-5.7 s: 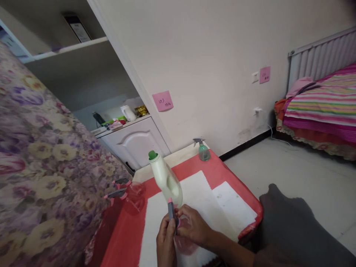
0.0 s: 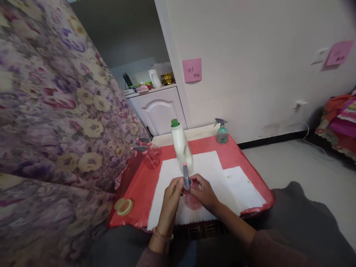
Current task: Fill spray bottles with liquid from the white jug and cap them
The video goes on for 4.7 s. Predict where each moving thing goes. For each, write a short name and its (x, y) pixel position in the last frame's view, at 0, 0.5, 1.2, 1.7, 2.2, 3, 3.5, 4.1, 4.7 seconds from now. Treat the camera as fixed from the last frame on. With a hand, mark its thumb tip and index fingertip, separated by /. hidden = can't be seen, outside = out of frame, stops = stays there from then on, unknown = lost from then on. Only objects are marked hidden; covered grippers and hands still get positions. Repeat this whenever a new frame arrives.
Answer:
grey and pink trigger spray head: (186, 178) (186, 176) (186, 176) (186, 176) (186, 175) (186, 175) (185, 174) (172, 169) (151, 171)
left hand: (183, 180)/(188, 179) (186, 178)/(189, 179) (186, 178)/(189, 179) (186, 177)/(189, 177) (187, 178)/(190, 177) (186, 177)/(190, 176) (185, 176)/(188, 176) (171, 173)/(176, 169) (152, 177)/(153, 171)
right hand: (186, 188)/(188, 183) (187, 186)/(186, 184) (187, 186)/(186, 183) (187, 186)/(186, 183) (187, 188)/(187, 182) (187, 185)/(186, 183) (188, 185)/(186, 179) (193, 182)/(190, 178) (196, 182)/(192, 179)

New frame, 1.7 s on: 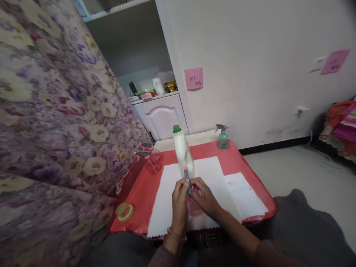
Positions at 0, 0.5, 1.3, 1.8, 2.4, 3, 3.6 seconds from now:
grey and pink trigger spray head: (187, 181) (187, 180) (187, 180) (186, 179) (173, 174) (153, 175) (170, 193)
left hand: (188, 183)/(191, 182) (188, 183)/(191, 182) (187, 182)/(191, 182) (186, 181)/(189, 181) (172, 178)/(177, 174) (154, 182)/(155, 176) (170, 198)/(169, 199)
right hand: (188, 192)/(188, 188) (188, 193)/(188, 187) (188, 191)/(188, 189) (189, 191)/(187, 184) (194, 187)/(191, 183) (197, 188)/(193, 184) (202, 191)/(197, 191)

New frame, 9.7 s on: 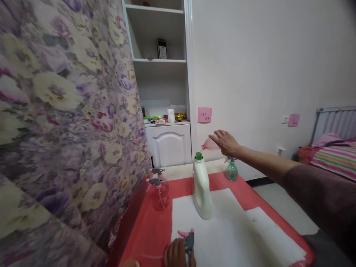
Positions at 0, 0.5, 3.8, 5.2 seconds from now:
translucent pink spray bottle: (212, 144) (212, 145) (233, 233) (233, 237)
right hand: (224, 145)/(210, 137) (223, 145)/(209, 137) (235, 247)/(229, 217) (236, 249)/(230, 219)

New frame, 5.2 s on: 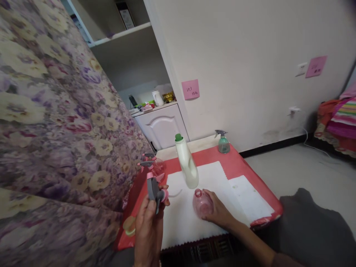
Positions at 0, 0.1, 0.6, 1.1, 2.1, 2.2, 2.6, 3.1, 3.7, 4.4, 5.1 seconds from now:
grey and pink trigger spray head: (155, 191) (151, 191) (169, 183) (193, 182) stops
left hand: (153, 200)/(158, 190) (148, 201)/(155, 190) (167, 189)/(173, 182) (193, 187)/(196, 185) (197, 188)/(199, 189) (197, 188)/(199, 189) (197, 186)/(199, 187) (198, 187)/(199, 195) (195, 184)/(197, 190) stops
right hand: (203, 212)/(203, 191) (204, 213)/(203, 191) (204, 214)/(203, 191) (203, 218)/(203, 190) (203, 210)/(203, 187) (204, 201)/(201, 187) (199, 196)/(196, 191) (199, 196)/(198, 192) (196, 196)/(197, 193) (197, 197)/(196, 192) (203, 201)/(197, 191)

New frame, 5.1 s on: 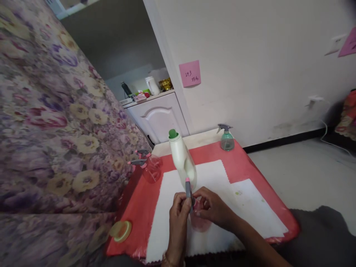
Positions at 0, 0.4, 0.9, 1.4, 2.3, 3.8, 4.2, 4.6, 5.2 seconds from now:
right hand: (199, 215)/(192, 202) (196, 211)/(192, 203) (196, 212)/(191, 205) (197, 211)/(192, 205) (192, 206)/(194, 203) (191, 211)/(192, 203) (191, 211)/(192, 202) (191, 212)/(191, 201) (191, 209)/(194, 203)

